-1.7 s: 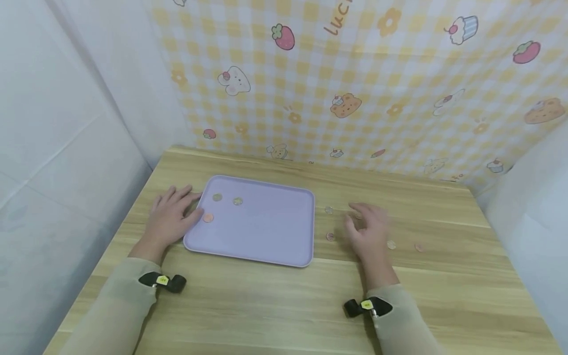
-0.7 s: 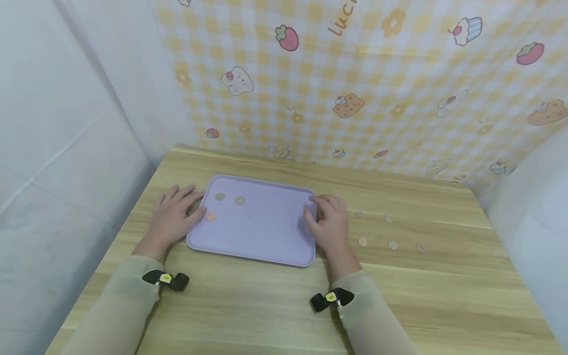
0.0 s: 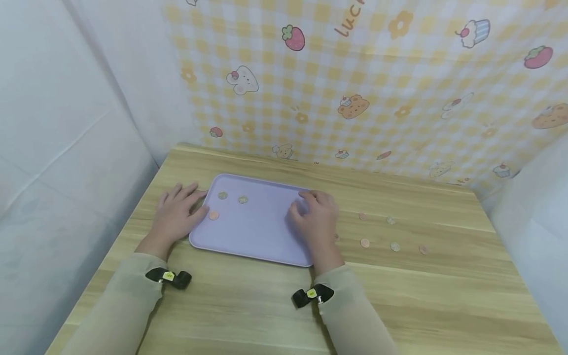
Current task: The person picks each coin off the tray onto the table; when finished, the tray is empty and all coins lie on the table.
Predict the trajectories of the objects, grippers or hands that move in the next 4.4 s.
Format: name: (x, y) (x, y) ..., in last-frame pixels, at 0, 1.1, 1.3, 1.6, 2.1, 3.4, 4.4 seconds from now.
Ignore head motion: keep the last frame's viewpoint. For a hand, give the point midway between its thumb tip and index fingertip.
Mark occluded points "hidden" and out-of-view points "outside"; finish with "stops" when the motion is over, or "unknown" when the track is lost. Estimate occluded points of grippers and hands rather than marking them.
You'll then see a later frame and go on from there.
right hand: (295, 199) (234, 204) (238, 205) (242, 205) (241, 207) (236, 203) (235, 205)

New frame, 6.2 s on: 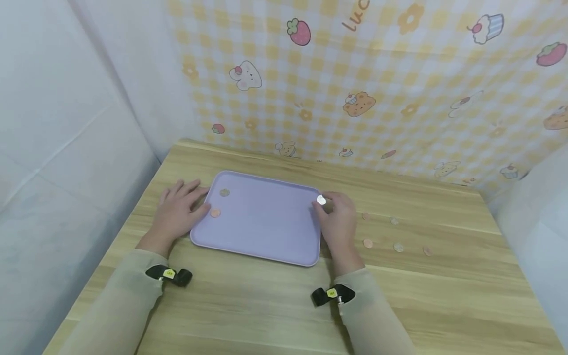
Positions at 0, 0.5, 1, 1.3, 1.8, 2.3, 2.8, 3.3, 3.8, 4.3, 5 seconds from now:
silver coin: (321, 199) (354, 205) (401, 215) (426, 222) (424, 224) (423, 226) hidden hidden hidden hidden (417, 223)
right hand: (315, 199) (350, 204) (398, 213) (423, 221) (421, 222) (419, 224) (418, 223) (418, 222) (418, 222) (417, 220) (356, 202)

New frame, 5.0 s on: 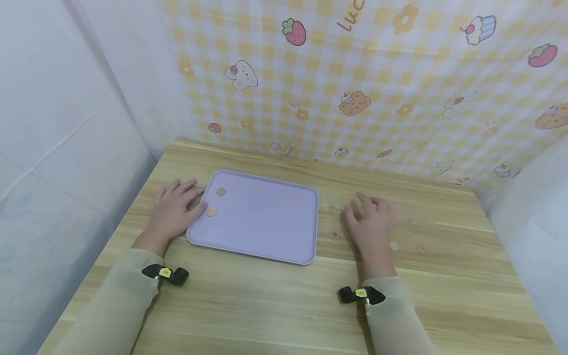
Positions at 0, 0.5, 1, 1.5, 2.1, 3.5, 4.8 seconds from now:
right hand: (351, 201) (310, 199) (287, 200) (256, 205) (212, 211) (205, 218) (202, 219)

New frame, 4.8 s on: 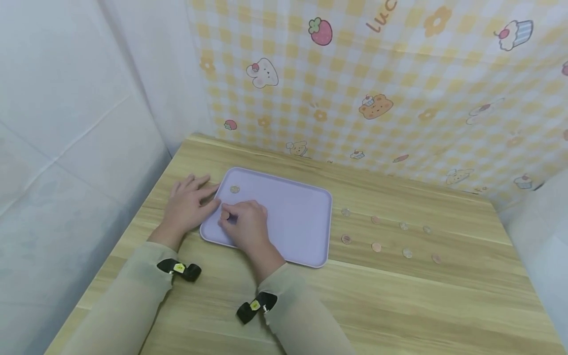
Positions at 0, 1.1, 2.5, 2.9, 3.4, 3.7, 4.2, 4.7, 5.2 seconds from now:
copper coin: (225, 214) (244, 215) (301, 219) (316, 218) (345, 222) (363, 225) (394, 232) (428, 242) (464, 256)
right hand: (216, 215) (233, 216) (292, 218) (308, 218) (337, 221) (355, 225) (387, 232) (421, 242) (459, 254)

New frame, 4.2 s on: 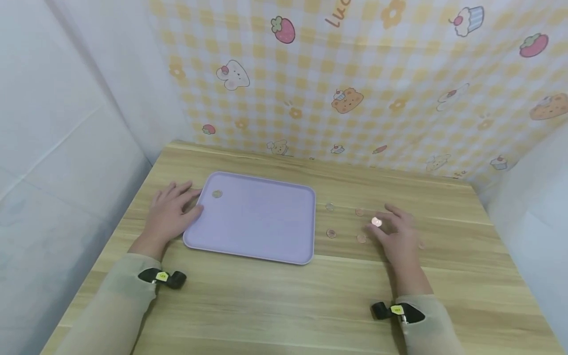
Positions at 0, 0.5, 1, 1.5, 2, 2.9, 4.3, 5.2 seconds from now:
copper coin: (376, 222) (410, 229) (446, 239) hidden hidden hidden (450, 249) (450, 249)
right hand: (371, 223) (404, 230) (442, 238) (454, 248) (451, 248) (455, 244) (358, 206) (299, 200)

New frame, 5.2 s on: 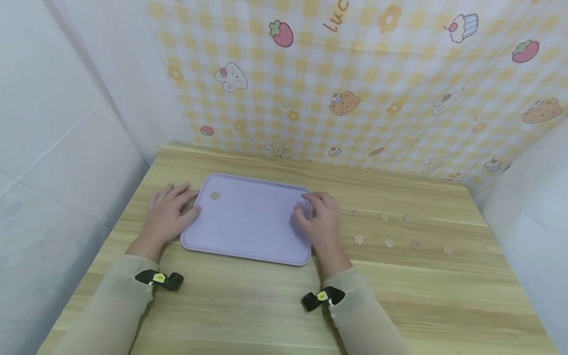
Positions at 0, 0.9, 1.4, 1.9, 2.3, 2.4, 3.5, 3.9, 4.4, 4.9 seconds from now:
dull gold coin: (215, 195) (215, 195) (215, 195) (215, 195) (215, 195) (212, 195) (212, 209) (212, 211) (214, 210) (218, 211)
right hand: (297, 202) (256, 203) (222, 202) (208, 201) (205, 202) (205, 203) (204, 209) (203, 210) (203, 209) (207, 213)

